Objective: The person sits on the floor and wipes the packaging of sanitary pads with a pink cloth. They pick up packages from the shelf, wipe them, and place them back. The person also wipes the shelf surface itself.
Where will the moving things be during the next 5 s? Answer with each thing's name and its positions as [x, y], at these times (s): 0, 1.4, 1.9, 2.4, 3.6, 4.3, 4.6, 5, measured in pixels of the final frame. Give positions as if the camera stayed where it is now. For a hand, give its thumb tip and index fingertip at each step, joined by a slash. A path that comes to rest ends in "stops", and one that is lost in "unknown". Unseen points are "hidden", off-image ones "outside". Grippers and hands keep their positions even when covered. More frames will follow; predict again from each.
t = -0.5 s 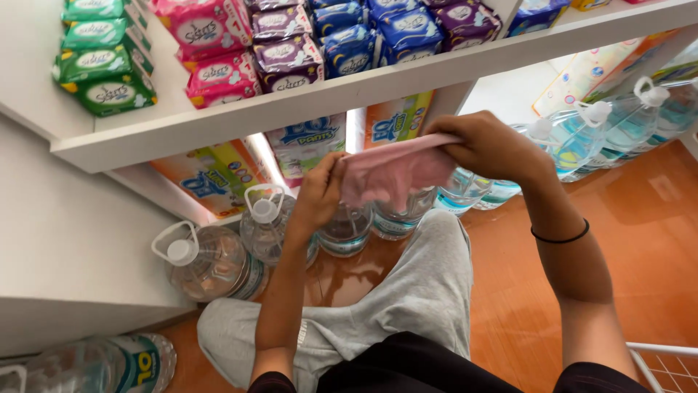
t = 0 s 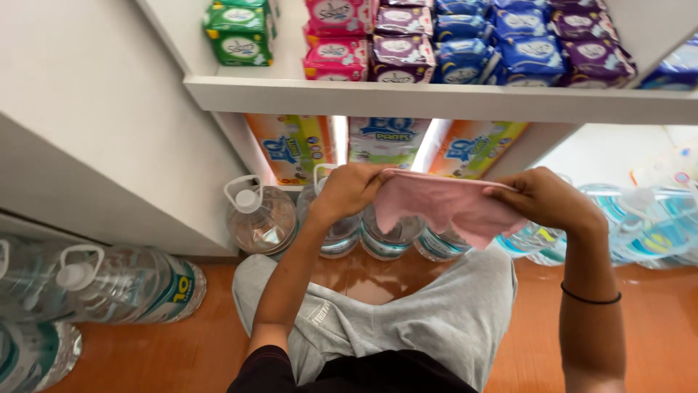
pink cloth: [445, 205] [249, 66] [209, 71] outside outside outside [273, 1] outside
mint green pad pack: outside outside outside outside outside outside [273, 14] outside
left hand: [388, 175]/[394, 167] [236, 33]/outside [248, 14]/outside outside outside outside outside outside
right hand: [496, 189]/[497, 191] [274, 38]/[271, 24] outside outside outside outside outside outside

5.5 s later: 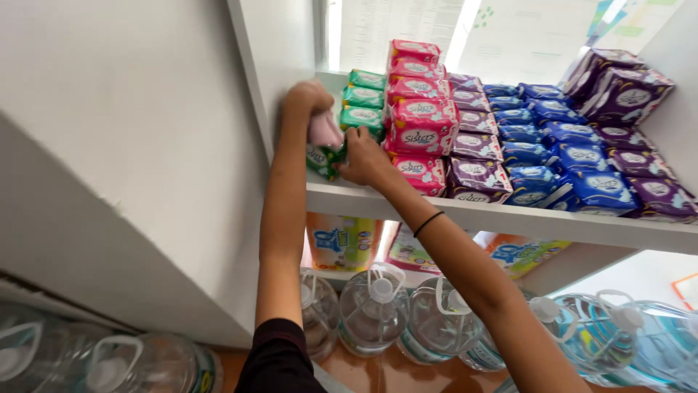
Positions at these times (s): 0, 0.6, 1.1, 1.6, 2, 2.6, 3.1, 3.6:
pink cloth: [324, 130] [317, 163] [312, 150] [306, 135] [380, 151] [388, 155] [422, 237] [415, 211]
dark green pad packs: [325, 159] [350, 143] [361, 144] stops
left hand: [324, 105]/[320, 102] [336, 133]/[326, 128] [350, 98]/[347, 104] [357, 93]/[338, 82] [383, 80]/[398, 95] [388, 80]/[398, 101] [456, 164]/[426, 146] [466, 159]/[449, 143]
right hand: [339, 167]/[348, 135] [358, 141]/[360, 127] [407, 178]/[411, 156] [415, 130]/[448, 68] [441, 99]/[453, 81] [471, 84]/[463, 82] [511, 184]/[515, 162] [493, 191]/[536, 164]

